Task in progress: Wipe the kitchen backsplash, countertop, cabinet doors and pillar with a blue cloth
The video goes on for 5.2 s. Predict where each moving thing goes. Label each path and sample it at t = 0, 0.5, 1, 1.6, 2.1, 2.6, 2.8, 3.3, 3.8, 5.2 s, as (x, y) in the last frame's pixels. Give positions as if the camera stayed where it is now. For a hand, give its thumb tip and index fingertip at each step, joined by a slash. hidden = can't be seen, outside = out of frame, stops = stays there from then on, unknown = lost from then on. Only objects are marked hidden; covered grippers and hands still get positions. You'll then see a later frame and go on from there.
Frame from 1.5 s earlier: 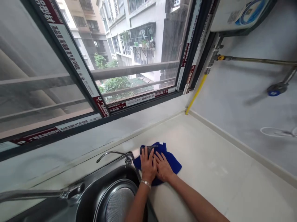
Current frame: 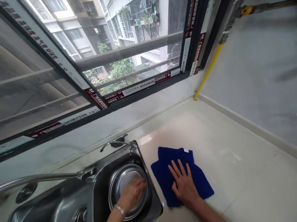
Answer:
blue cloth: (181, 176) (148, 138) (146, 132) (164, 123) (145, 134) (139, 136) (144, 134) (158, 127) (147, 131) (167, 128)
right hand: (176, 181)/(167, 164) (145, 143)/(138, 137) (144, 132)/(138, 129) (159, 123)/(155, 120) (142, 135)/(137, 130) (135, 137)/(131, 133) (140, 133)/(135, 131) (154, 127)/(149, 123) (144, 133)/(139, 130) (163, 128)/(160, 123)

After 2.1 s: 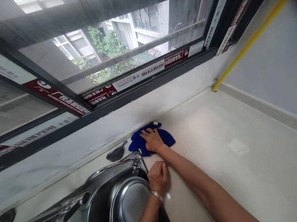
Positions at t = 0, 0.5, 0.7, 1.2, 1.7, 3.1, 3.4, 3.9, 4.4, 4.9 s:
blue cloth: (151, 139) (143, 142) (149, 139) (167, 129) (154, 136) (180, 131) (203, 143) outside outside (277, 161)
left hand: (163, 164)/(167, 167) (161, 164)/(164, 165) (162, 163)/(165, 166) (163, 163)/(166, 166) (163, 163)/(167, 167) (161, 160)/(162, 160) stops
right hand: (147, 141)/(140, 135) (139, 145)/(133, 140) (144, 140)/(137, 136) (162, 131)/(156, 125) (149, 138)/(142, 135) (175, 132)/(170, 124) (200, 144)/(193, 134) outside outside (255, 156)/(256, 142)

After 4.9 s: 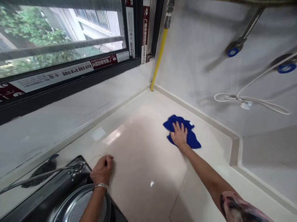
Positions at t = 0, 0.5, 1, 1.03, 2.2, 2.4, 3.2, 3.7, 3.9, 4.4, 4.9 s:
blue cloth: (181, 132) (157, 155) (176, 196) (176, 196) (205, 195) (206, 195) stops
left hand: (108, 158)/(111, 158) (108, 157)/(111, 158) (109, 157)/(113, 158) (109, 157)/(113, 158) (114, 161)/(114, 153) (125, 164)/(126, 150) (137, 160)/(131, 143) (138, 159)/(131, 143) unknown
right hand: (173, 133)/(173, 124) (155, 166)/(145, 155) (181, 214)/(161, 201) (179, 211)/(160, 199) (202, 204)/(192, 191) (201, 203)/(192, 189) (203, 203)/(194, 191) stops

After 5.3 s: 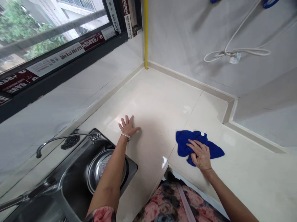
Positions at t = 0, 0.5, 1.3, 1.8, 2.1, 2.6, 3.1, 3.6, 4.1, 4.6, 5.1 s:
blue cloth: (197, 147) (207, 152) (179, 158) (182, 158) (185, 151) (196, 122) (197, 117) (198, 112) (203, 100) (204, 97) (198, 114)
left hand: (139, 128)/(132, 117) (137, 125)/(132, 116) (141, 122)/(133, 115) stops
right hand: (194, 151)/(187, 145) (201, 158)/(198, 145) (172, 164)/(165, 151) (176, 164)/(173, 148) (180, 152)/(175, 141) (191, 122)/(189, 116) (189, 117)/(191, 109) (190, 111)/(194, 104) (196, 99)/(199, 96) (197, 94)/(200, 92) (192, 114)/(193, 106)

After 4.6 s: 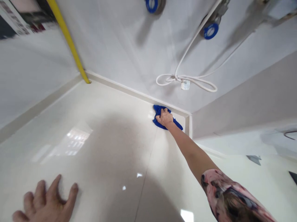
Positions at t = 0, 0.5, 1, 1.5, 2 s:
blue cloth: (166, 118) (163, 141) (160, 183) (163, 143) (164, 119)
right hand: (159, 115)/(162, 112) (157, 144)/(157, 132) (154, 189)/(150, 167) (155, 144)/(156, 133) (157, 117)/(159, 112)

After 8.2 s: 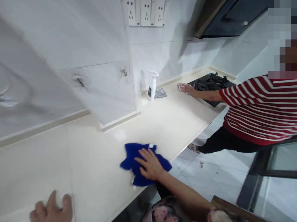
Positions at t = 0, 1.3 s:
blue cloth: (144, 164) (102, 191)
right hand: (141, 169)/(136, 158) (94, 205)/(86, 190)

